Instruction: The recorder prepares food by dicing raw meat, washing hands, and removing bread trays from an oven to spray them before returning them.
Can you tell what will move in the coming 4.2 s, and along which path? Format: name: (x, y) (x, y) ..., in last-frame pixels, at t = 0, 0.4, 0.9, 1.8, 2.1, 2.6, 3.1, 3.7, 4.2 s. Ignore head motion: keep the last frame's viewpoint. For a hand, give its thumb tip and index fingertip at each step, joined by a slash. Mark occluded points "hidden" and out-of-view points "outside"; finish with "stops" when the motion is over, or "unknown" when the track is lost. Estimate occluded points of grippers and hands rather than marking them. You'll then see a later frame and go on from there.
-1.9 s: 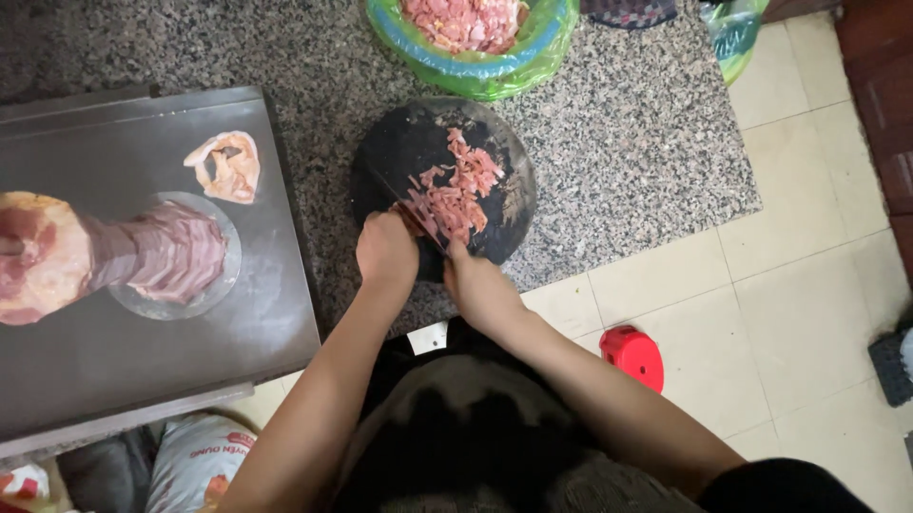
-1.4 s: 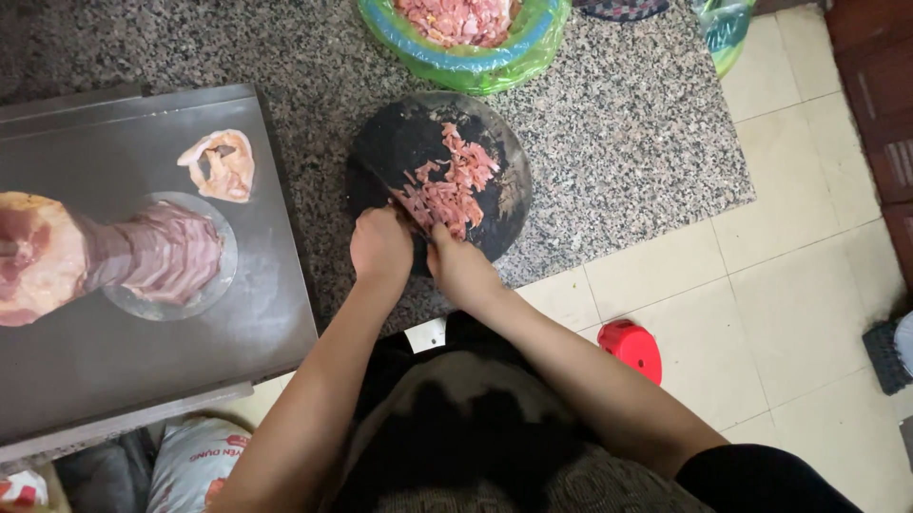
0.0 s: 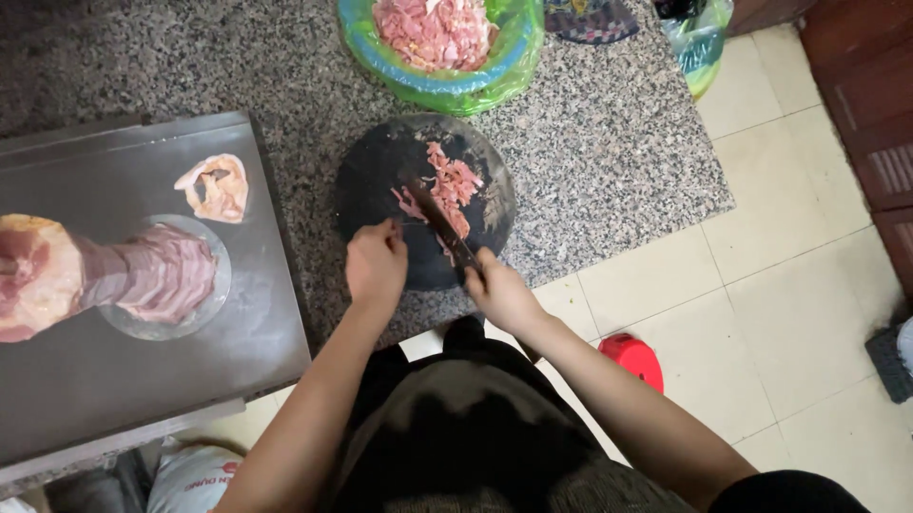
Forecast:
large knife with wooden handle: (454, 245) (454, 246) (528, 277) (489, 237) (503, 233) (497, 254) (539, 144) (499, 141) (454, 215)
small pile of chopped raw meat: (448, 194) (433, 189) (440, 209) (428, 240) (422, 226) (444, 205) (476, 98) hidden hidden
left hand: (394, 237)/(390, 243) (426, 266)/(448, 219) (407, 253)/(436, 211) (424, 275)/(381, 219) (439, 268)/(356, 212) (455, 245)/(380, 178) (446, 117)/(434, 51) (374, 228)/(367, 219) (368, 270)/(362, 257)
right hand: (469, 272)/(479, 268) (471, 275)/(486, 252) (555, 306)/(562, 277) (515, 259)/(504, 258) (516, 247)/(521, 259) (507, 270)/(519, 282) (549, 165)/(542, 143) (512, 167)/(513, 176) (478, 231)/(479, 233)

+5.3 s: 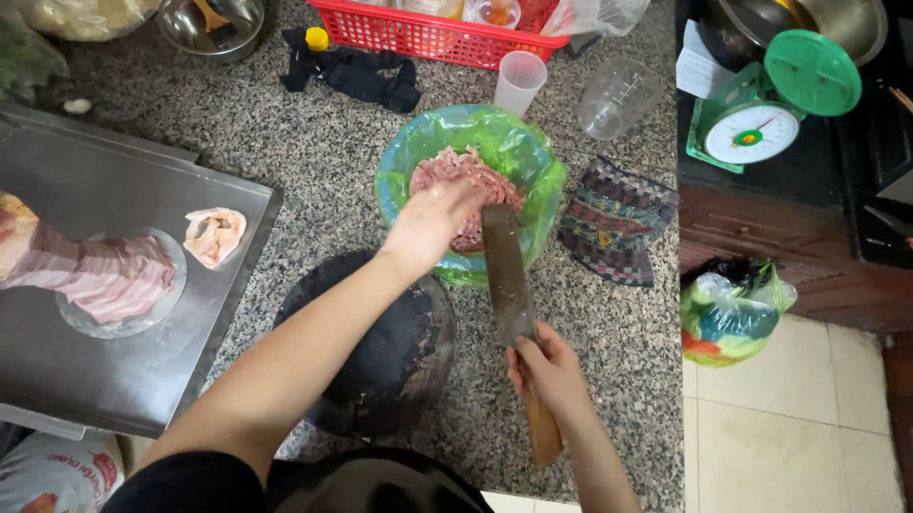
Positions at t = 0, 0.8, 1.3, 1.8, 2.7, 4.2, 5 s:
large knife with wooden handle: (515, 321) (498, 325) (397, 300) (361, 291) (332, 283) (333, 283) (520, 391)
round slab of raw meat with skin: (14, 237) (14, 237) (92, 212) (95, 196) (100, 182) outside (451, 279)
left hand: (453, 215)/(470, 189) (257, 261)/(222, 235) (264, 228)/(199, 188) (265, 216)/(193, 177) (255, 208)/(205, 177) (106, 67)/(149, 61) (458, 271)/(456, 260)
right hand: (519, 340)/(514, 342) (497, 345)/(495, 348) (399, 322)/(398, 318) (365, 318)/(363, 309) (347, 299)/(348, 296) (344, 316)/(339, 314) (515, 403)/(516, 397)

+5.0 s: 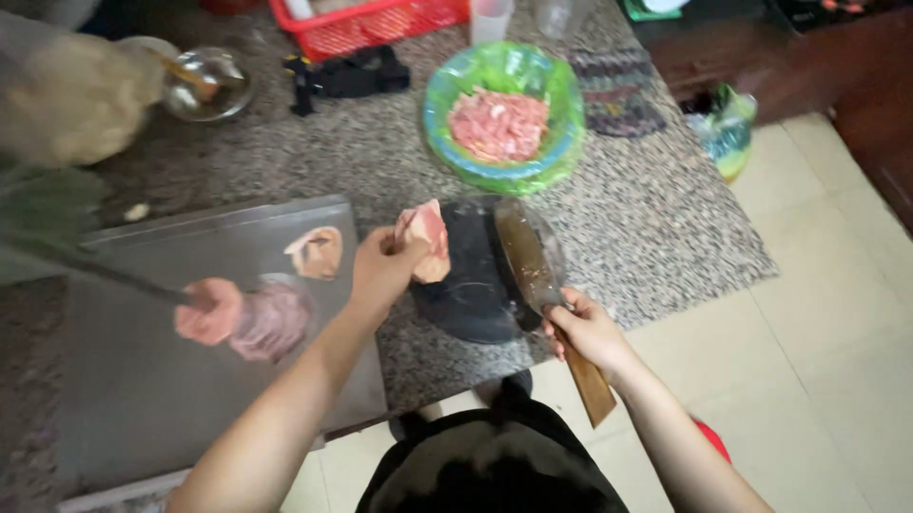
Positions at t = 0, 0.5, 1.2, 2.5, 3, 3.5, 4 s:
large knife with wooden handle: (545, 299) (516, 291) (467, 312) (449, 327) (463, 347) (433, 312) (506, 289)
round slab of raw meat with skin: (425, 241) (427, 270) (403, 293) (405, 302) (407, 304) (404, 304) (456, 308)
left hand: (425, 244)/(416, 237) (407, 304)/(424, 278) (409, 317)/(410, 297) (420, 317)/(414, 299) (420, 314)/(414, 297) (422, 313)/(418, 299) (476, 318)/(466, 299)
right hand: (549, 312)/(546, 307) (518, 311)/(519, 298) (476, 337)/(468, 300) (467, 361)/(456, 320) (492, 386)/(476, 341) (444, 325)/(436, 308) (517, 314)/(518, 280)

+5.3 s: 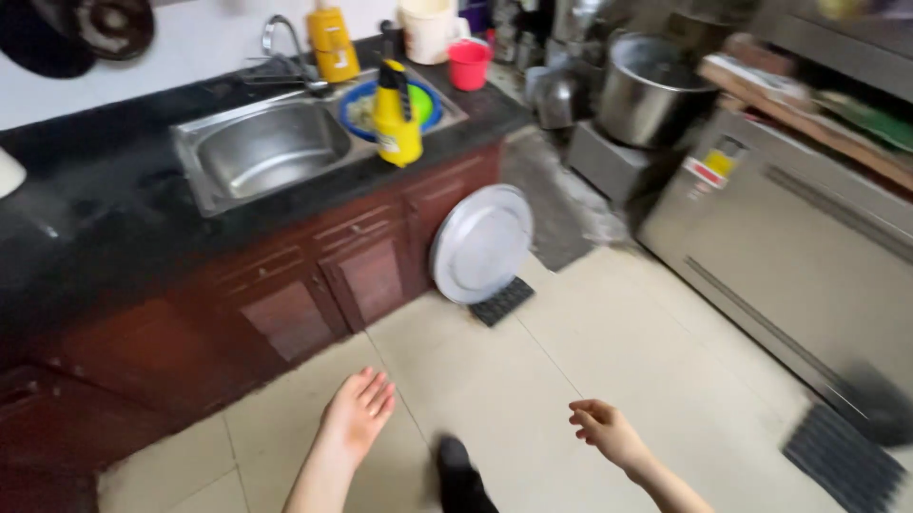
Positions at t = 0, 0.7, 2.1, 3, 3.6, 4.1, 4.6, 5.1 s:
faucet handle: (317, 88) (317, 88) (317, 88) (317, 88) (372, 72) hidden hidden hidden
left hand: (358, 375)/(368, 370) (307, 184)/(328, 186) (322, 182)/(315, 178) (330, 189)/(337, 189) (330, 207)/(328, 203) unknown
right hand: (578, 409)/(569, 406) (377, 158)/(376, 166) (324, 178)/(305, 193) (372, 149)/(383, 147) (397, 124)/(399, 134) (394, 318)/(396, 315) (545, 283)/(558, 287) (858, 207)/(875, 212)

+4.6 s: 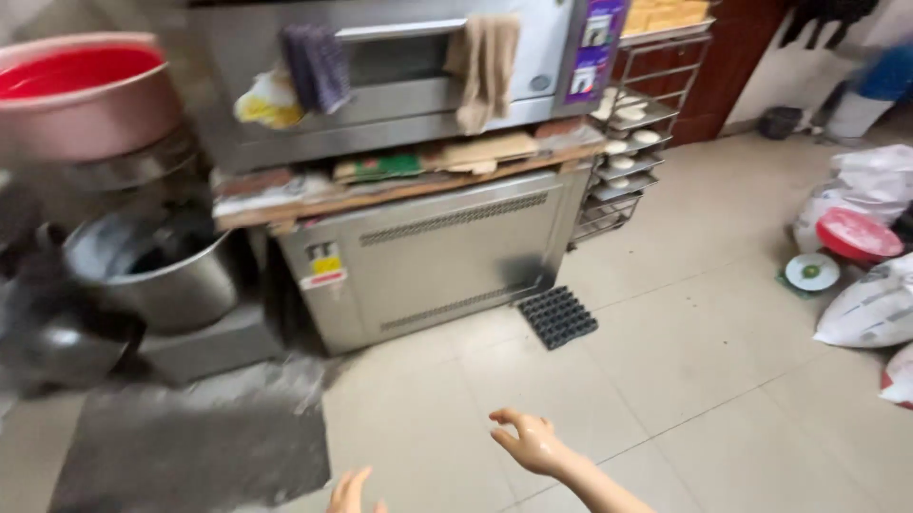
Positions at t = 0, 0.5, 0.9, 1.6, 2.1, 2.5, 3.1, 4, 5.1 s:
steel oven door with bar handle: (399, 64) (399, 64) (399, 64) (399, 64) (392, 43) (398, 54) (428, 60) hidden hidden
beige towel: (486, 68) (486, 68) (477, 35) (489, 21) outside stops
left hand: (385, 469)/(372, 436) (456, 137)/(435, 118) (458, 47)/(429, 40) (400, 34)/(397, 44) (384, 40)/(389, 38) (402, 88)/(406, 89) (359, 56)/(371, 56) (750, 467)/(763, 466) outside
right hand: (491, 425)/(490, 410) (520, 161)/(517, 155) (511, 57)/(511, 55) (512, 47)/(524, 45) (541, 52)/(556, 43) (609, 69)/(617, 66) (667, 180)/(693, 176) outside unknown

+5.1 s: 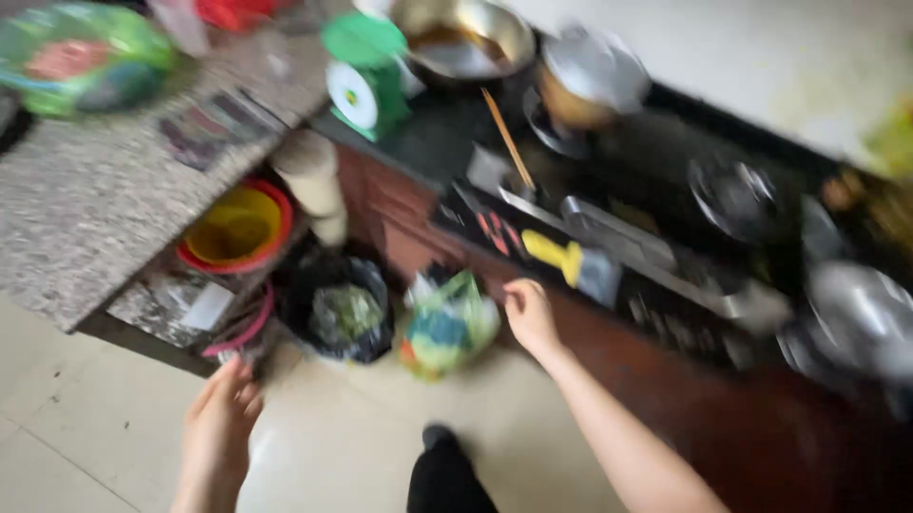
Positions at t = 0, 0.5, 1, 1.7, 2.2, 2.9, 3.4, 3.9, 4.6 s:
pliers with red and black handles: (488, 228) (488, 228) (124, 255) hidden hidden hidden hidden hidden hidden
left hand: (237, 362)/(247, 354) (205, 477)/(214, 469) outside unknown

